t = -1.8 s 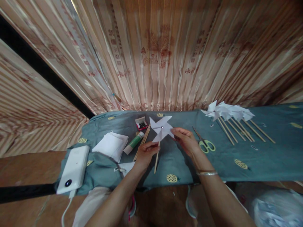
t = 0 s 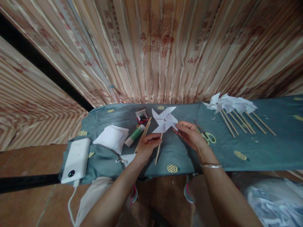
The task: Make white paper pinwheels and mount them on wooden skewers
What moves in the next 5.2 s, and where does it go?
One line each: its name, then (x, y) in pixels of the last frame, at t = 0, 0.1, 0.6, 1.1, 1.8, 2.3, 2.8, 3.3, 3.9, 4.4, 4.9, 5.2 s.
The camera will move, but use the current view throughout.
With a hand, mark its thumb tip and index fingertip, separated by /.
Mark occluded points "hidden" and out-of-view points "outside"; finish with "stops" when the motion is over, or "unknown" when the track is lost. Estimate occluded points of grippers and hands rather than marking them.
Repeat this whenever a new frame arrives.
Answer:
right hand: (176, 125)/(176, 129) (174, 126)/(176, 130) (169, 130)/(169, 131) (164, 134)/(163, 134) (181, 120)/(181, 120) (176, 124)/(178, 125) (174, 126)/(176, 128) (170, 129)/(172, 132) (166, 132)/(167, 135) (170, 129)/(171, 135) (177, 124)/(178, 124) (175, 125)/(176, 127)

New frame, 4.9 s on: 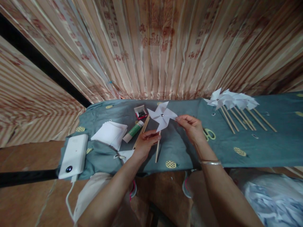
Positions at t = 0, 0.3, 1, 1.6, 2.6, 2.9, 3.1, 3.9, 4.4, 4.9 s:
right hand: (176, 119)/(177, 120) (173, 121)/(175, 123) (168, 124)/(171, 128) (164, 127)/(168, 131) (178, 117)/(175, 117) (175, 120)/(173, 120) (176, 118)/(173, 121) (177, 119)/(175, 122) (176, 119)/(174, 122) (173, 121)/(172, 125)

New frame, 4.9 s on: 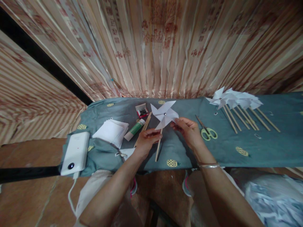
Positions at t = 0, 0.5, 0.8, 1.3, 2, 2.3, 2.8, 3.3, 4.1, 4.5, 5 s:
white paper pinwheel on a wooden skewer: (164, 117) (164, 116) (164, 116) (164, 116) (163, 115) (162, 114) (160, 115) (189, 100) (221, 99) (214, 101) (213, 103)
left hand: (165, 136)/(162, 131) (164, 135)/(162, 130) (164, 135)/(161, 130) (164, 135)/(161, 130) (164, 135)/(162, 130) (163, 134)/(161, 130) (165, 137)/(162, 132) (169, 138)/(166, 132) (175, 164)/(175, 167) (178, 166)/(180, 178) unknown
right hand: (175, 120)/(173, 123) (173, 121)/(172, 125) (172, 122)/(171, 126) (170, 124)/(169, 129) (164, 128)/(165, 133) (160, 135)/(163, 139) (159, 149)/(160, 149) (192, 133)/(192, 138) (225, 119)/(225, 121) (220, 117)/(223, 118) (186, 136)/(186, 130)

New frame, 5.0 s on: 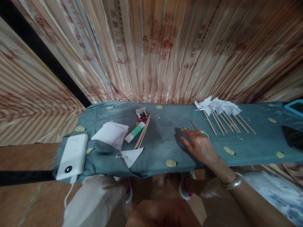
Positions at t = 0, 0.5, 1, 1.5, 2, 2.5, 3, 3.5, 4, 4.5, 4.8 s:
white square paper sheet: hidden hidden (113, 133) (112, 134) (108, 133) (108, 132) (171, 151) (173, 153) (172, 147) (173, 153) (170, 149)
right hand: (183, 137)/(183, 132) (173, 142)/(172, 137) (172, 140)/(171, 137) (172, 140)/(171, 137) (172, 140)/(171, 138) (172, 139)/(171, 137) (189, 143)/(184, 137) (185, 164)/(180, 156) (190, 149)/(186, 133) (183, 159)/(178, 160) (177, 149)/(175, 151)

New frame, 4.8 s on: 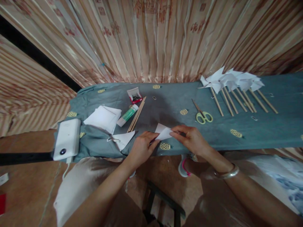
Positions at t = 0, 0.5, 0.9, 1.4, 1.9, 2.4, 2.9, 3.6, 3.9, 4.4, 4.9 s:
left hand: (160, 140)/(163, 137) (159, 143)/(164, 134) (165, 152)/(168, 139) (165, 152)/(167, 139) (165, 153)/(166, 139) (163, 151)/(167, 139) (157, 155)/(160, 142) (146, 159)/(150, 146) (160, 156)/(162, 140) (157, 143)/(159, 126) (163, 142)/(167, 142)
right hand: (171, 133)/(169, 134) (168, 128)/(167, 130) (168, 128)/(168, 130) (168, 128)/(168, 130) (168, 129)/(168, 130) (166, 133)/(166, 129) (173, 133)/(171, 129) (179, 131)/(175, 129) (179, 131)/(174, 129) (174, 132)/(174, 133) (171, 146)/(166, 140)

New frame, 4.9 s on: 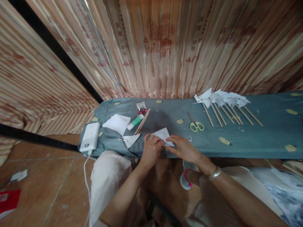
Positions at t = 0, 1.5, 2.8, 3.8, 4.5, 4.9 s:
white square paper sheet: (162, 137) (157, 139) stops
left hand: (162, 143)/(165, 144) (154, 147)/(155, 148) (159, 154)/(161, 144) (159, 154)/(161, 144) (158, 154)/(160, 144) (154, 157)/(157, 146)
right hand: (168, 147)/(164, 142) (164, 137)/(164, 140) (160, 136)/(160, 138) (159, 135)/(161, 138) (162, 139)/(164, 135) (169, 137)/(169, 134)

